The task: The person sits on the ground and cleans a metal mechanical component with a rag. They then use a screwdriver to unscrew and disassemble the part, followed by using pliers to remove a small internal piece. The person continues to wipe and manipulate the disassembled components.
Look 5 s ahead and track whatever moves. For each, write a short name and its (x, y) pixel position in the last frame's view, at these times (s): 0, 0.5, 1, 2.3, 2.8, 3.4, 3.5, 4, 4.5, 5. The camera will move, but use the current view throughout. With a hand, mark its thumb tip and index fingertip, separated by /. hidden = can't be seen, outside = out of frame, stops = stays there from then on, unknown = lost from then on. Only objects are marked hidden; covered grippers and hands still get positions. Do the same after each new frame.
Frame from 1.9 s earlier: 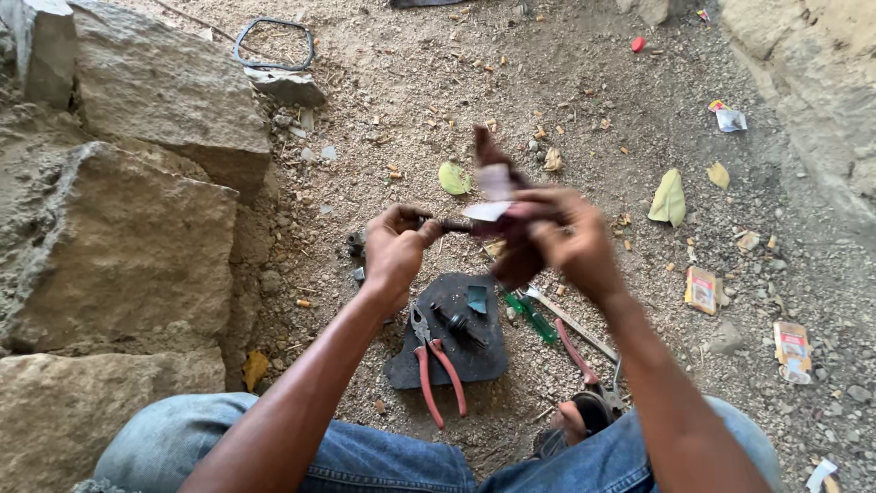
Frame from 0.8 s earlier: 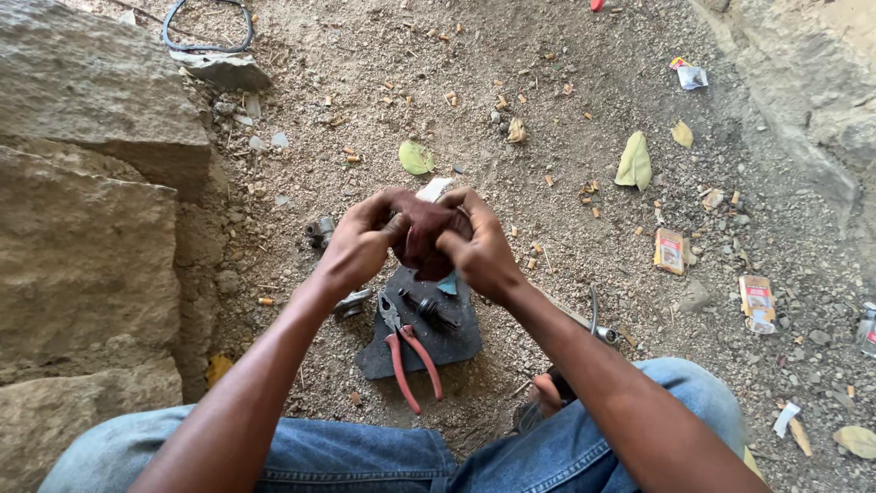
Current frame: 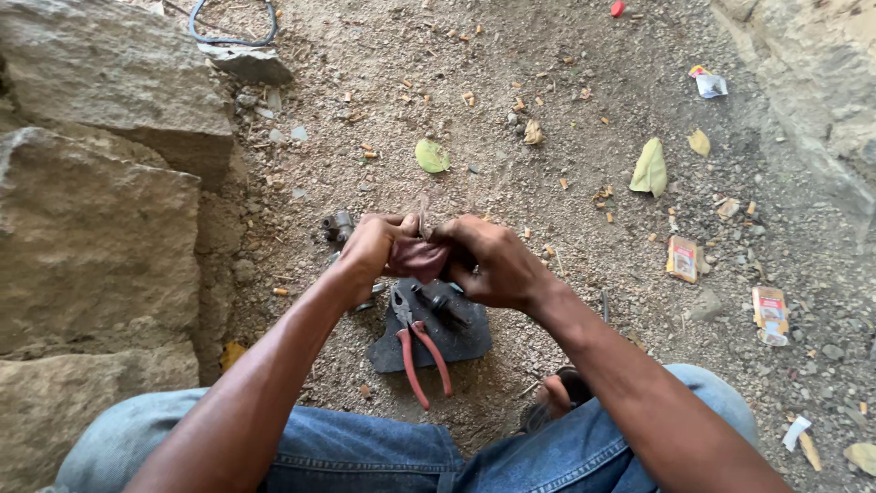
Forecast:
maroon rag with white tag: (422, 256) (438, 241) (439, 257) (436, 245) (481, 218) (450, 261) (452, 250) (471, 238) (466, 240) (492, 236)
dark metal piston with spring: hidden hidden hidden hidden (423, 227) (448, 216) (435, 241) (433, 238) hidden hidden
left hand: (409, 221)/(422, 238) (412, 213)/(427, 231) (423, 216)/(424, 222) (412, 224)/(431, 223) (410, 218)/(421, 221) (448, 245)/(457, 251) (441, 248)/(447, 244) (426, 243)/(420, 238) (381, 187)/(440, 223) (424, 217)/(455, 231)
right hand: (449, 255)/(437, 236) (455, 232)/(445, 222) (458, 216)/(441, 230) (452, 231)/(447, 206) (505, 197)/(495, 178) (459, 223)/(447, 213) (460, 225)/(451, 214) (478, 238)/(464, 218) (470, 214)/(464, 211) (499, 205)/(508, 188)

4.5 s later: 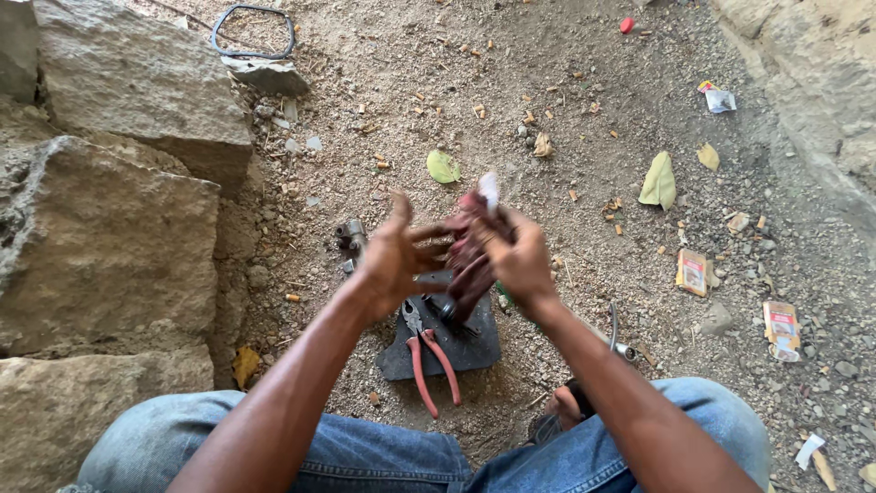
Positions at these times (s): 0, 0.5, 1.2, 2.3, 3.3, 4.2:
maroon rag with white tag: (472, 249) (498, 246) (490, 228) (435, 273) (466, 267) (476, 255)
dark metal piston with spring: hidden hidden (413, 230) hidden (423, 255) (422, 242)
left hand: (390, 196)/(446, 232) (432, 226)/(461, 240) (403, 222)/(419, 234) (445, 272)/(421, 283) (398, 266)/(423, 255) (403, 249)/(407, 259)
right hand: (477, 224)/(471, 221) (505, 215)/(514, 199) (519, 212)/(525, 187) (447, 268)/(449, 256) (473, 255)/(463, 239) (506, 218)/(491, 211)

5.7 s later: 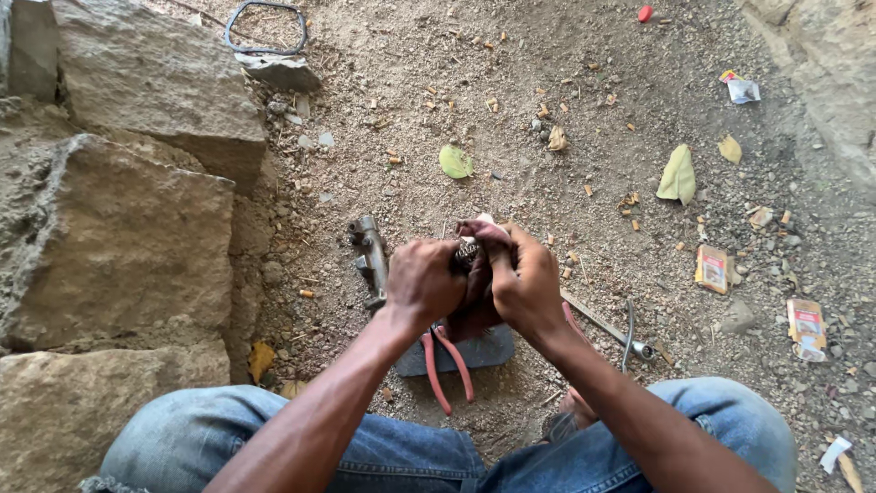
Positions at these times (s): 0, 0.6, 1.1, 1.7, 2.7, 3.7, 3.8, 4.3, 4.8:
maroon rag with white tag: (480, 274) (506, 278) (453, 252) (467, 277) (500, 307) (473, 258) (474, 258) (479, 261) (487, 261)
dark metal piston with spring: (461, 255) (436, 253) (424, 244) (439, 262) (490, 282) hidden hidden hidden hidden
left hand: (465, 254)/(455, 267) (453, 221)/(445, 255) (415, 215)/(463, 215) (421, 214)/(485, 230) (485, 259)/(489, 215) (443, 229)/(488, 249) (451, 229)/(486, 246) (453, 233)/(466, 248) (447, 252)/(467, 237)
right hand: (491, 241)/(480, 240) (515, 237)/(510, 242) (464, 268)/(456, 236) (448, 283)/(444, 270) (493, 242)/(494, 226) (470, 261)/(463, 240) (468, 259)/(466, 239) (475, 266)/(482, 243) (489, 251)/(484, 240)

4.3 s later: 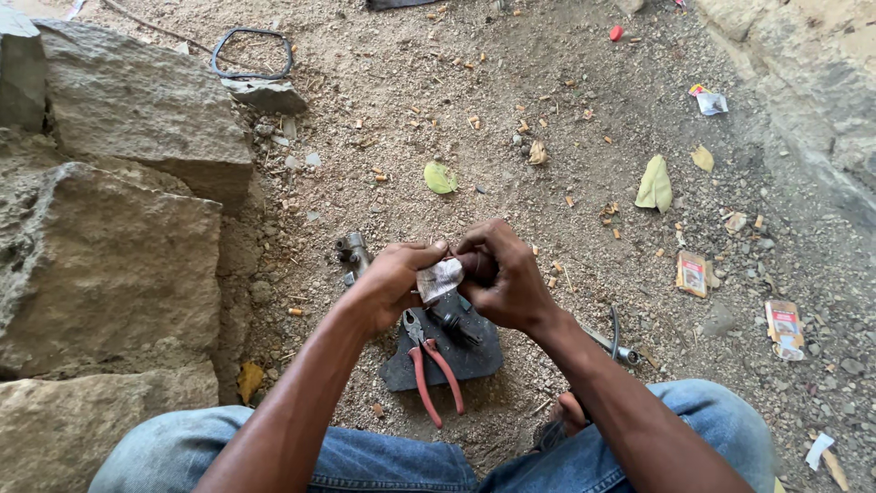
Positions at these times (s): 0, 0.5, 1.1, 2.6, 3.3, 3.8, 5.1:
maroon rag with white tag: (463, 270) (473, 269) (471, 277) (602, 324) stops
dark metal piston with spring: hidden hidden hidden (416, 263) (407, 248) (400, 227) (375, 272)
large green-handled screwdriver: (535, 317) (535, 317) (535, 317) (535, 317) (535, 317) (509, 287) (438, 278)
small green-handled screwdriver: hidden hidden hidden (491, 286) (465, 275) (436, 299) (436, 299)
left hand: (437, 242)/(451, 257) (432, 262)/(451, 246) (436, 252)/(443, 258) (393, 242)/(429, 241) (411, 235)/(415, 230) (390, 225)/(391, 214) (350, 233)/(359, 239)
right hand: (459, 274)/(465, 252) (473, 259)/(468, 249) (468, 249)/(462, 242) (513, 284)/(505, 278) (470, 268)/(461, 265) (531, 310)/(531, 298) (461, 295)/(446, 276)

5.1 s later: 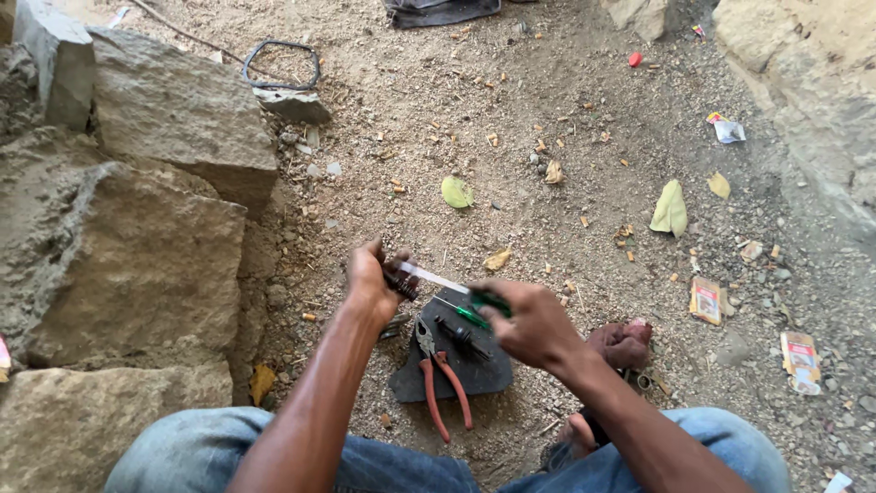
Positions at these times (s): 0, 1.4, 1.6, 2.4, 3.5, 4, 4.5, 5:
dark metal piston with spring: (394, 279) (361, 259) (356, 263) (362, 264) (375, 264) (377, 264) (380, 261) (384, 250)
large green-handled screwdriver: (463, 289) (443, 304) (443, 310) (449, 307) (454, 289) (455, 290) (459, 286) (465, 282)
left hand: (373, 240)/(381, 247) (326, 228)/(342, 237) (333, 244)/(343, 248) (338, 245)/(340, 251) (337, 243)/(354, 248) (342, 242)/(355, 242) (363, 235)/(365, 232) (390, 248)/(370, 237)
right hand: (479, 307)/(465, 287) (465, 310)/(451, 319) (457, 321)/(449, 327) (473, 303)/(462, 312) (471, 301)/(476, 295) (478, 298)/(482, 297) (480, 296)/(481, 298) (485, 292)/(487, 299)

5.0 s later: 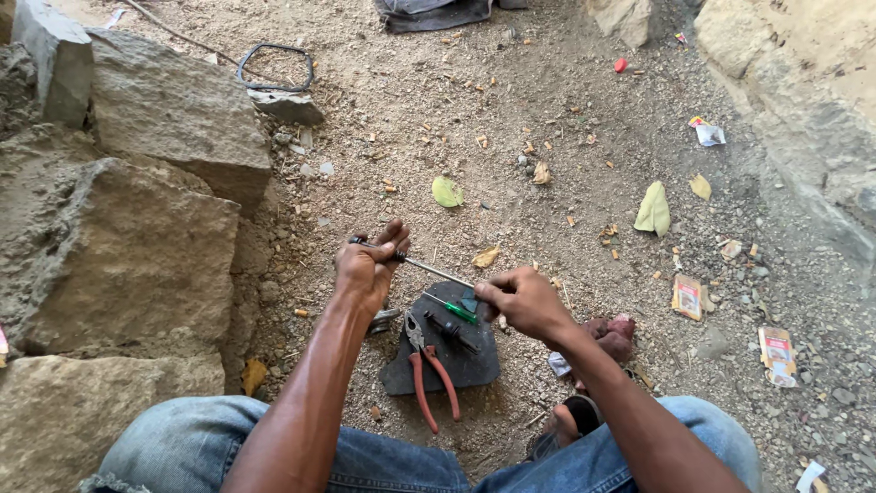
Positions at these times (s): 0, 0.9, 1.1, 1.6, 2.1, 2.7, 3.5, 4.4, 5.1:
left hand: (384, 247)/(365, 237) (382, 246)/(386, 237) (382, 247)/(373, 236) (382, 242)/(365, 238) (390, 242)/(376, 238) (389, 239)/(375, 240) (390, 240)/(375, 241) (389, 238)/(374, 244) (390, 237)/(368, 245)
right hand: (478, 289)/(480, 297) (473, 291)/(479, 283) (471, 296)/(477, 281) (464, 290)/(472, 277) (475, 290)/(480, 280) (475, 288)/(482, 280) (472, 290)/(483, 283) (474, 286)/(482, 278) (489, 300)/(489, 281)

